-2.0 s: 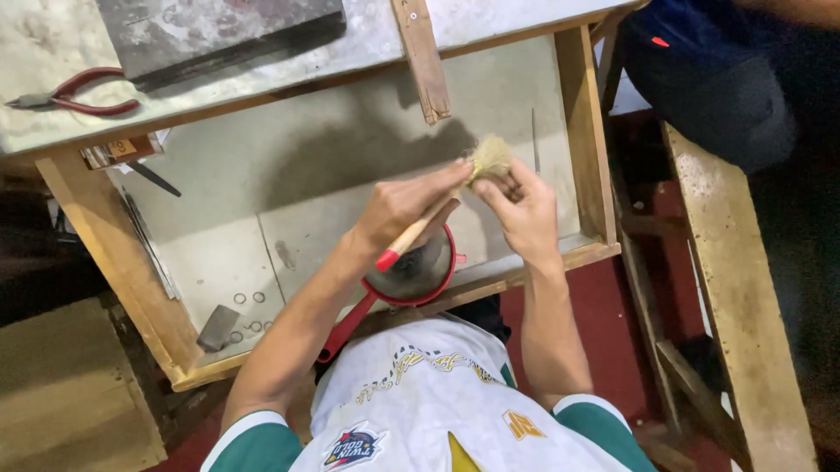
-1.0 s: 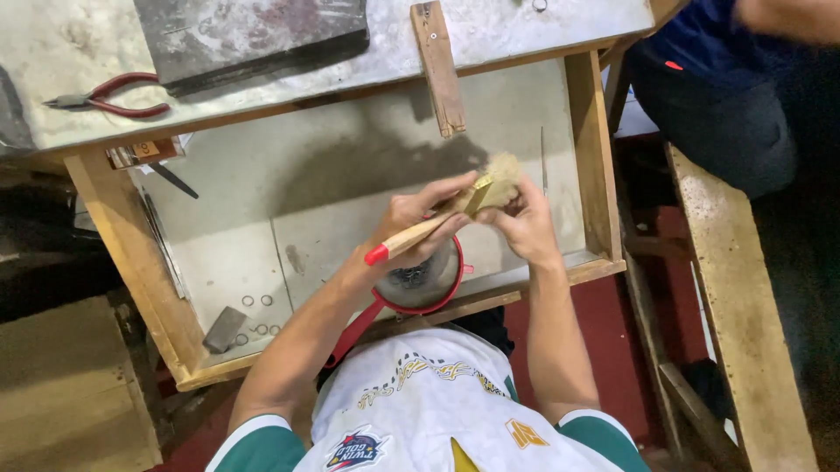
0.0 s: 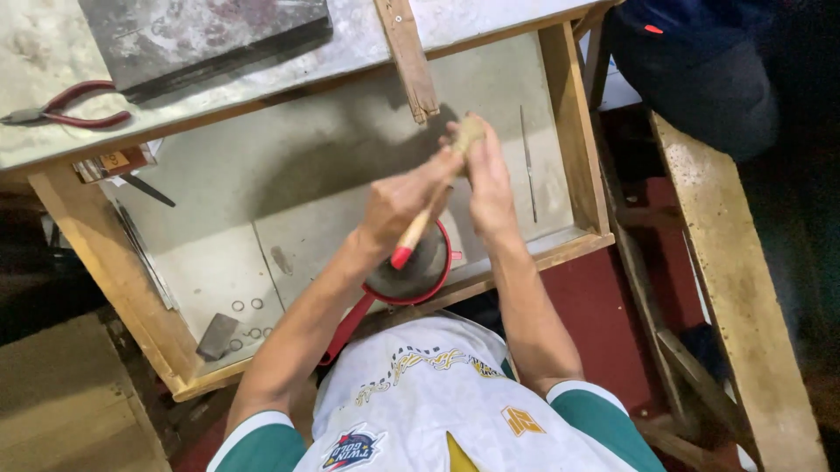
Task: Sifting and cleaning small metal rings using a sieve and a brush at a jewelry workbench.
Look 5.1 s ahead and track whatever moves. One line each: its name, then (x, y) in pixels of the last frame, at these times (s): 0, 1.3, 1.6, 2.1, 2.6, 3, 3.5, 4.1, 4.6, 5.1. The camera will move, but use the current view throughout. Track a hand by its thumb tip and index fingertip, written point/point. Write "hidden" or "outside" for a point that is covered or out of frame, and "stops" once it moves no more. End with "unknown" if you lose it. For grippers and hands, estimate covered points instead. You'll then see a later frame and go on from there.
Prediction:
wooden paintbrush with red tip: (441, 187) (467, 163) (475, 135) (482, 155) (470, 180) (451, 195) (491, 142) (519, 144) (535, 155) (407, 88)
red mesh sieve: (408, 262) (408, 262) (408, 262) (408, 262) (408, 262) (408, 262) (408, 262) (408, 262) (397, 253) (365, 253)
pile of small dark metal rings: (400, 257) (400, 257) (400, 257) (400, 257) (400, 257) (400, 257) (400, 257) (400, 257) (386, 251) (358, 254)
left hand: (446, 182)/(457, 163) (409, 174)/(411, 165) (444, 209)/(442, 204) (378, 158)/(403, 142) (376, 165)/(384, 150) (378, 139)/(407, 131) (443, 238)/(446, 207) (360, 273)/(336, 248) (383, 308)/(357, 305) (350, 308)/(324, 317)
right hand: (476, 144)/(469, 116) (473, 174)/(484, 156) (458, 157)/(481, 154) (463, 167)/(485, 167) (432, 192)/(453, 191) (415, 220)/(432, 200) (466, 164)/(488, 152) (495, 157)/(511, 150) (507, 161)/(524, 155) (426, 101)/(417, 82)

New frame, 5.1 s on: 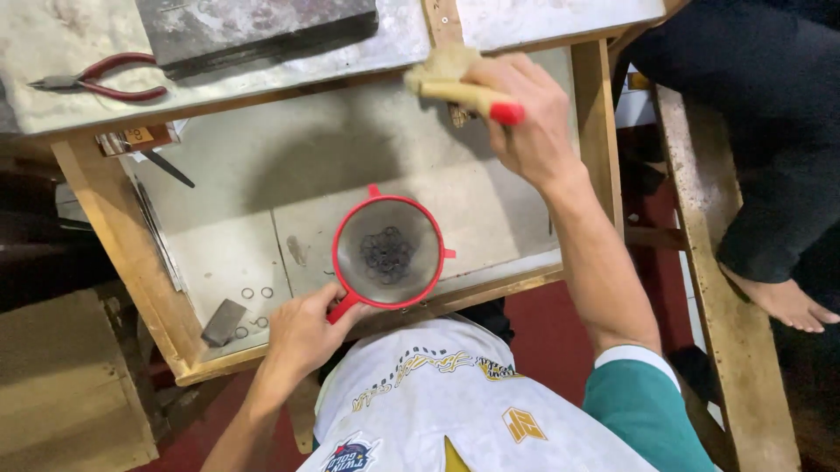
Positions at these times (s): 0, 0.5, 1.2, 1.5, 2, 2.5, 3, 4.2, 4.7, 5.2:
wooden paintbrush with red tip: (459, 92) (461, 100) (553, 141) (546, 122) (537, 93) (549, 82) (529, 95) hidden hidden (408, 42)
red mesh sieve: (388, 252) (346, 230) (334, 222) (324, 214) (319, 218) (318, 218) (324, 218) stops
pile of small dark metal rings: (387, 252) (350, 234) (338, 226) (324, 221) (323, 223) (321, 223) (327, 224) stops
left hand: (367, 305)/(338, 313) (332, 294)/(308, 303) (325, 290)/(305, 286) (316, 282)/(296, 284) (310, 285)/(292, 286) (309, 286)/(292, 288) (314, 285)/(294, 285) stops
right hand: (481, 106)/(465, 86) (494, 106)/(472, 91) (557, 159)/(567, 142) (554, 136)/(576, 123) (552, 103)/(556, 84) (562, 83)/(562, 65) (547, 97)/(550, 77) unknown

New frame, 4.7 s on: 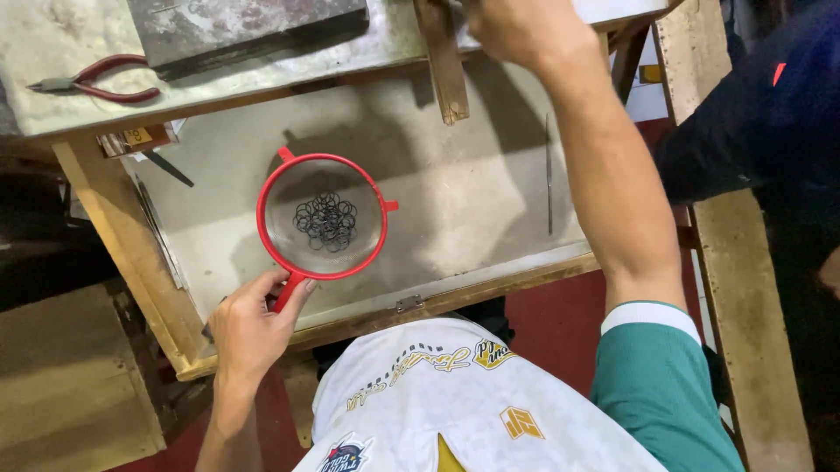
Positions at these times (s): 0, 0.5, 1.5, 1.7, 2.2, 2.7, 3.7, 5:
wooden paintbrush with red tip: hidden (392, 36) (531, 96) (538, 99) (517, 110) (430, 60) (441, 219) (425, 214)
red mesh sieve: (322, 216) (319, 217) (323, 217) (321, 219) (323, 211) (325, 216) (393, 201) (424, 207)
pile of small dark metal rings: (325, 222) (323, 221) (325, 221) (324, 224) (326, 217) (328, 221) (381, 210) (428, 191)
left hand: (312, 282)/(292, 280) (310, 285)/(290, 285) (314, 283)/(294, 281) (312, 282)/(294, 279) (311, 282)/(292, 278) (311, 284)/(295, 277) (371, 265)/(358, 258) (399, 265)/(388, 257)
right hand: (478, 15)/(479, 24) (439, 47)/(392, 32) (529, 118)/(540, 100) (536, 113)/(543, 96) (530, 118)/(525, 99) (450, 73)/(442, 61) (442, 231)/(450, 215) (426, 223)/(430, 214)

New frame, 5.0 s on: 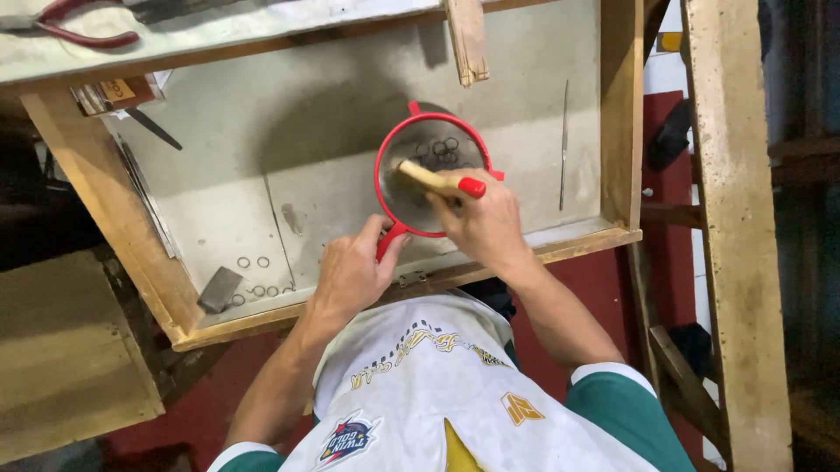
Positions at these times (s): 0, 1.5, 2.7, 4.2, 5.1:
wooden paintbrush with red tip: (433, 182) (444, 164) (448, 159) (425, 193) (496, 193)
red mesh sieve: (432, 174) (430, 178) (428, 170) (425, 172) (413, 173)
pile of small dark metal rings: (437, 157) (432, 176) (430, 179) (425, 168) (409, 191)
left hand: (403, 236)/(392, 227) (401, 239)/(391, 230) (396, 241)/(386, 230) (392, 238)/(381, 227) (384, 240)/(373, 232)
right hand: (434, 193)/(439, 182) (457, 180)/(452, 160) (454, 180)/(453, 167) (431, 205)/(429, 194) (478, 203)/(488, 190)

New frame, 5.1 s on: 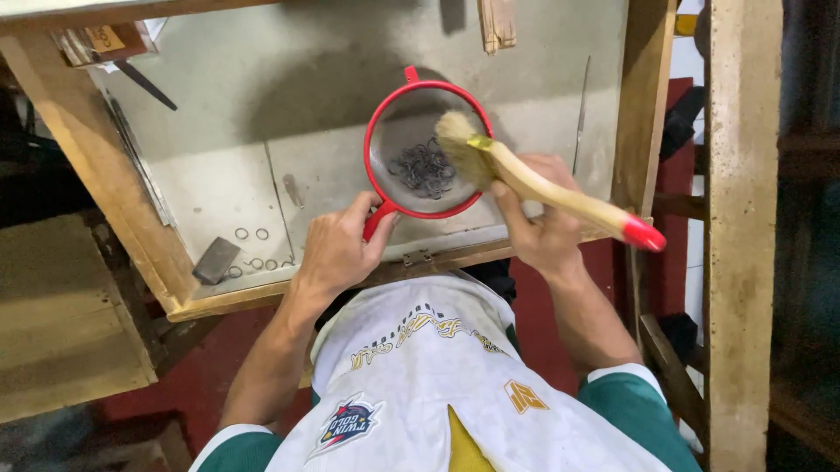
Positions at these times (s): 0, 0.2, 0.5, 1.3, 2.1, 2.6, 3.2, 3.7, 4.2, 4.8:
wooden paintbrush with red tip: (518, 174) (524, 171) (556, 198) (504, 172) (575, 77) hidden hidden hidden hidden hidden
red mesh sieve: (428, 149) (426, 144) (399, 127) (398, 124) (383, 141) (382, 150) (405, 137) (401, 138) (414, 149) (409, 151)
pile of small dark metal rings: (423, 169) (428, 165) (409, 145) (422, 140) (410, 153) (405, 157) (409, 137) (401, 142) (405, 146) (411, 152)
left hand: (394, 219)/(384, 210) (389, 214)/(377, 205) (372, 203)/(360, 198) (370, 202)/(359, 200) (359, 215)/(348, 217) (361, 237)/(355, 224) (388, 206)/(386, 204) (374, 194)/(344, 171) (378, 210)/(338, 184) (376, 204)/(348, 176)
right hand: (499, 183)/(509, 171) (510, 177)/(519, 162) (527, 197)/(552, 182) (509, 190)/(510, 178) (605, 95)/(625, 77) outside (450, 156)/(460, 119) (449, 167)/(444, 134) (462, 177)/(459, 132) (453, 181)/(446, 157)

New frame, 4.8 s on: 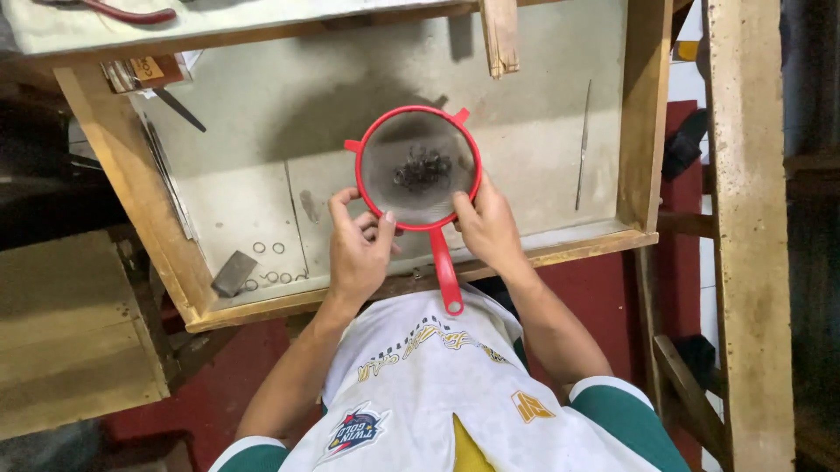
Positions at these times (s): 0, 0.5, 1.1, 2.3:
right hand: (460, 197)/(453, 174) (467, 199)/(464, 164) (458, 200)/(451, 194) (465, 201)/(455, 188)

